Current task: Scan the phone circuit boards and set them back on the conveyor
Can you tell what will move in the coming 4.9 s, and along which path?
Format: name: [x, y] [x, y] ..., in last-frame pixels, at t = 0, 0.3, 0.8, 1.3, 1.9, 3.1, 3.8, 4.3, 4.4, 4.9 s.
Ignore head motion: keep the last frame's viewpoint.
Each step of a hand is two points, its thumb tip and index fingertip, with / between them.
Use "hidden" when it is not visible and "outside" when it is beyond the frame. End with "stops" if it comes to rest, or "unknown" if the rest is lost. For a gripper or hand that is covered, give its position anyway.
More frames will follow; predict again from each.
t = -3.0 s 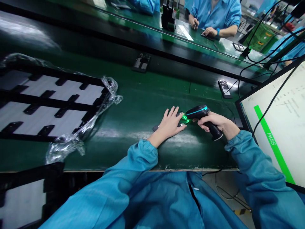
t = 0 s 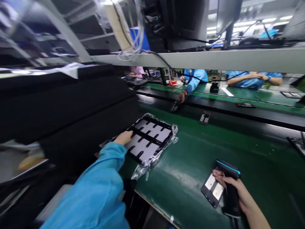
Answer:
black handheld barcode scanner: [230, 181] [230, 183] [232, 184] [236, 176] [255, 212] [233, 186] [244, 193] [292, 210] [295, 212] [264, 197]
open phone with circuit board: [214, 187] [214, 187] [214, 187] [219, 187] [219, 196] [223, 208] [227, 205] [249, 147] [257, 137] [257, 137]
open phone with circuit board: [205, 117] [205, 117] [205, 117] [205, 117] [205, 117] [205, 117] [205, 117] [205, 117] [222, 122] [213, 129]
flat phone battery: hidden [152, 123] [212, 155] [228, 189] [226, 202] [207, 189] [222, 206] [250, 149] [258, 139] [258, 139]
left hand: [132, 139]/[134, 136] [154, 127]/[155, 123] [205, 147]/[205, 142] [220, 180]/[221, 174] [216, 195]/[214, 173] [197, 173]/[200, 162] [206, 199]/[209, 183] [239, 146]/[231, 135] [236, 132]/[228, 124] [221, 124]/[220, 127]
right hand: [223, 176]/[218, 172] [224, 183]/[220, 176] [225, 187]/[223, 180] [232, 173]/[227, 166] [247, 206]/[241, 191] [227, 186]/[224, 180] [236, 195]/[232, 190] [283, 197]/[276, 190] [287, 199]/[277, 193] [256, 195]/[253, 199]

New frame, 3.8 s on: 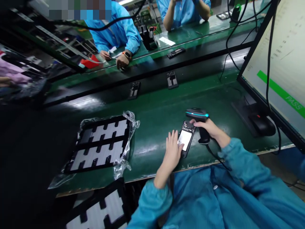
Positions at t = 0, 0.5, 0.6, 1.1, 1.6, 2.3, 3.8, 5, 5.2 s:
black handheld barcode scanner: [200, 122] [228, 110] [230, 110] [211, 115] [194, 130] [189, 133] [196, 131] [201, 113] [202, 113]
open phone with circuit board: [186, 137] [198, 78] [210, 74] stops
open phone with circuit board: [172, 80] [172, 80] [174, 77] [169, 90] [175, 112] [184, 121] [186, 123] [188, 127] [188, 127]
flat phone battery: [185, 140] [199, 79] [212, 76] stops
left hand: [182, 143]/[181, 132] [193, 90]/[185, 84] [188, 79]/[179, 75] [170, 78]/[172, 82] [164, 105]/[168, 100] [175, 114]/[174, 115] [171, 117]/[170, 117] [194, 127]/[188, 116] [195, 127]/[188, 116]
right hand: [195, 127]/[193, 125] [222, 106]/[220, 105] [225, 107]/[221, 106] [205, 117]/[205, 121] [183, 134]/[187, 135] [186, 143]/[190, 142] [185, 141]/[193, 144] [198, 121]/[198, 120] [198, 121]/[198, 120]

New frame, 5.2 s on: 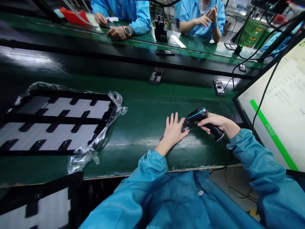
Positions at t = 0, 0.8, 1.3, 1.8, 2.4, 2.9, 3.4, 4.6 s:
black handheld barcode scanner: [203, 119] [191, 113] [191, 114] [185, 114] [181, 114] [182, 112] [202, 129] [190, 122]
open phone with circuit board: [179, 129] [173, 132] [172, 133] [172, 134] [171, 133] [171, 134] [172, 134] [182, 133]
left hand: [188, 131]/[184, 118] [188, 129]/[186, 118] [188, 129]/[186, 119] [188, 130]/[185, 118] [189, 130]/[185, 118] [188, 130]/[185, 118] [180, 134]/[187, 120] unknown
right hand: [198, 126]/[197, 124] [187, 124]/[192, 123] [186, 124]/[191, 123] [181, 124]/[185, 122] [178, 123]/[185, 122] [179, 122]/[186, 120] [198, 137]/[197, 138] [187, 124]/[183, 121]

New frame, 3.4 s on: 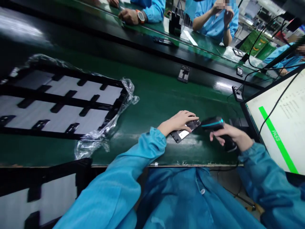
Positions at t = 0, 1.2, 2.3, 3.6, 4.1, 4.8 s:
black handheld barcode scanner: [217, 128] [203, 120] [207, 117] [223, 125] [212, 133] [204, 118]
open phone with circuit board: [185, 130] [195, 130] [199, 128] [231, 88] stops
open phone with circuit board: [184, 74] [184, 74] [184, 74] hidden [193, 109] [199, 110]
flat phone battery: [33, 79] hidden [201, 127] [232, 90] stops
right hand: [213, 134]/[210, 136] [201, 122]/[195, 118] [205, 114]/[200, 112] [221, 124]/[214, 124] [206, 133]/[206, 137] [193, 126]/[197, 116]

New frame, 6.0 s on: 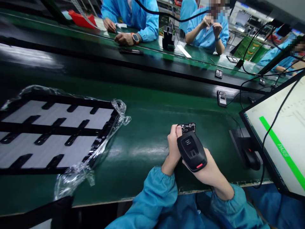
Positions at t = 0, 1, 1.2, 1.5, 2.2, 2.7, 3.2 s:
black handheld barcode scanner: [192, 152] [212, 161] [199, 169] [200, 168] [203, 165] [206, 145] [199, 136]
open phone with circuit board: [187, 132] [190, 140] [193, 137] [193, 137] [196, 136] [189, 147] [189, 148]
black tray with white foam slots: [53, 132] [53, 132] [53, 132] [53, 132] [53, 132] [53, 132] [47, 129]
left hand: [179, 126]/[182, 131] [187, 131]/[186, 133] [189, 131]/[185, 129] [189, 130]/[184, 128] [191, 129]/[185, 126] [193, 128]/[189, 123] [112, 128]/[105, 127]
right hand: [189, 166]/[188, 158] [198, 174]/[201, 170] [197, 182]/[194, 170] [196, 183]/[194, 175] [196, 177]/[197, 168] [198, 150]/[196, 142] [195, 134]/[190, 131]

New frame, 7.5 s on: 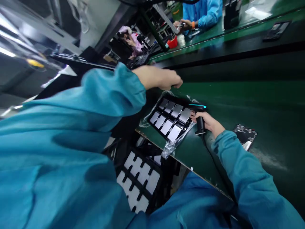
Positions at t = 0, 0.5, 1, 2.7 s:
black handheld barcode scanner: [199, 114] [214, 113] [273, 150] [259, 159]
black tray with white foam slots: hidden [91, 209] [124, 179] hidden
left hand: [165, 83]/[177, 85] [140, 187]/[148, 182] [162, 151]/[162, 146] [221, 142]/[220, 138]
right hand: [195, 117]/[193, 112] [207, 116]/[203, 113] [260, 149]/[256, 141] [253, 168]/[247, 152]

